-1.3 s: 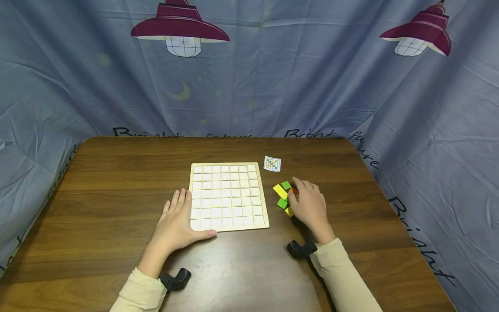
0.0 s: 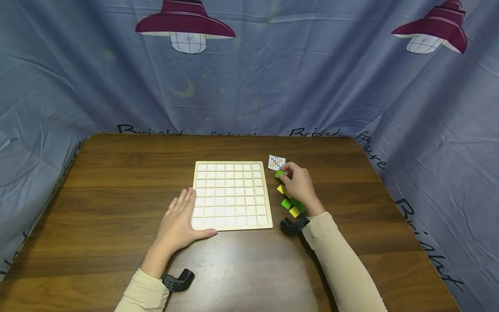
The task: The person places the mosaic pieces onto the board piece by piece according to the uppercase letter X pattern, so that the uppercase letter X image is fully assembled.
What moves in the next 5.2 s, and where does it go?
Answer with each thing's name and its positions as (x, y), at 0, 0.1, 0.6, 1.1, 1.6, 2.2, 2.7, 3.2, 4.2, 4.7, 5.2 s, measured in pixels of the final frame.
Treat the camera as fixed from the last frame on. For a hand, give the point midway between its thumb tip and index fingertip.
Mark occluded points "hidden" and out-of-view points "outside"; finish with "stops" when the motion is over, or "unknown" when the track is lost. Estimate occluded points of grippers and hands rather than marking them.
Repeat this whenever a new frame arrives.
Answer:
green square tile: (279, 174) (270, 171) (231, 167) (211, 172) (210, 174) (209, 175) (213, 168) stops
green square tile: (286, 204) (286, 204) (286, 204) (286, 204) (286, 204) (286, 204) (286, 204) (286, 204) (263, 183) (227, 175) (222, 176)
right hand: (285, 173) (276, 170) (235, 167) (215, 172) (214, 174) (215, 176) (254, 182) (288, 201) (268, 181) (231, 173) (226, 175)

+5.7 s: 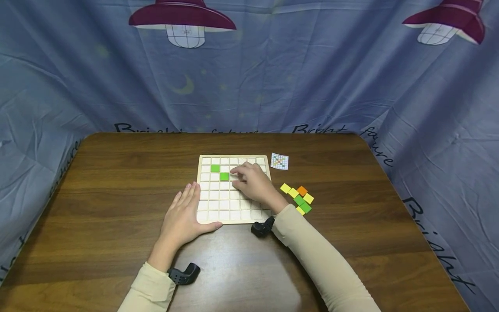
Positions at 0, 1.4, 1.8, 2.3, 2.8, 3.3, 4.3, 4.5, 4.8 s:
orange square tile: (302, 191) (295, 180) (258, 177) (234, 181) stops
green square tile: (299, 200) (299, 200) (299, 200) (299, 200) (299, 200) (300, 197) (302, 193) (283, 186) (261, 188)
right hand: (236, 178) (297, 181) (260, 178) (236, 183) (236, 187) (270, 190) (305, 194) (287, 189) (264, 189)

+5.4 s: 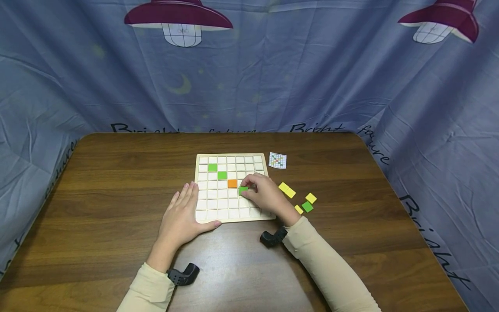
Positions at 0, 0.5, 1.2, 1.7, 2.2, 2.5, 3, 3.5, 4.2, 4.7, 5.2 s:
green square tile: (307, 206) (307, 206) (307, 206) (305, 199) (264, 198) (254, 200) stops
yellow square tile: (284, 186) (284, 186) (284, 186) (284, 186) (284, 186) (284, 186) (284, 186) (283, 186) (273, 173) (251, 165) (249, 166)
right hand: (245, 191) (250, 197) (309, 206) (306, 202) (268, 199) (257, 201) (259, 203) (287, 187) (278, 174) (256, 165) (253, 166)

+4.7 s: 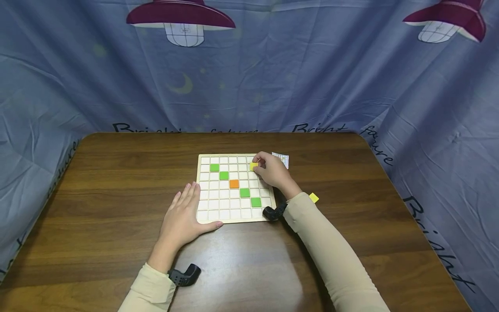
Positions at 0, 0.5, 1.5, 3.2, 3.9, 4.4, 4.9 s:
yellow square tile: hidden hidden (291, 191) (243, 176) stops
yellow square tile: (314, 198) (314, 198) (314, 198) (314, 198) (313, 197) (312, 197) (288, 185)
right hand: (258, 165) (255, 167) (294, 187) (247, 177) (291, 187) (316, 198) (293, 186)

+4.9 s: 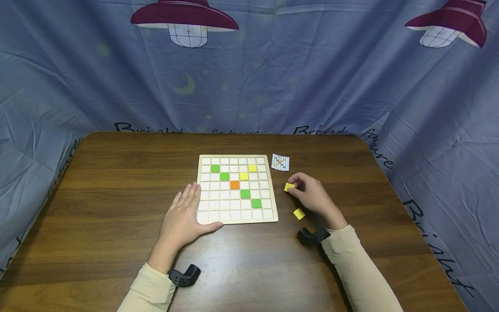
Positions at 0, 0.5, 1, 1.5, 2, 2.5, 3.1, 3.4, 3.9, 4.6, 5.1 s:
yellow square tile: (288, 186) (248, 187) (226, 193) (224, 194) (225, 194) (225, 194) (225, 194) (225, 194) (225, 194) hidden hidden
yellow square tile: (299, 213) (299, 213) (299, 213) (299, 213) (299, 213) (299, 213) (298, 208) (286, 199) (253, 191) (222, 199) (213, 205)
right hand: (294, 188) (253, 187) (230, 194) (229, 196) (264, 199) (303, 211) (304, 211) (293, 201) (260, 191) (229, 200) (219, 205)

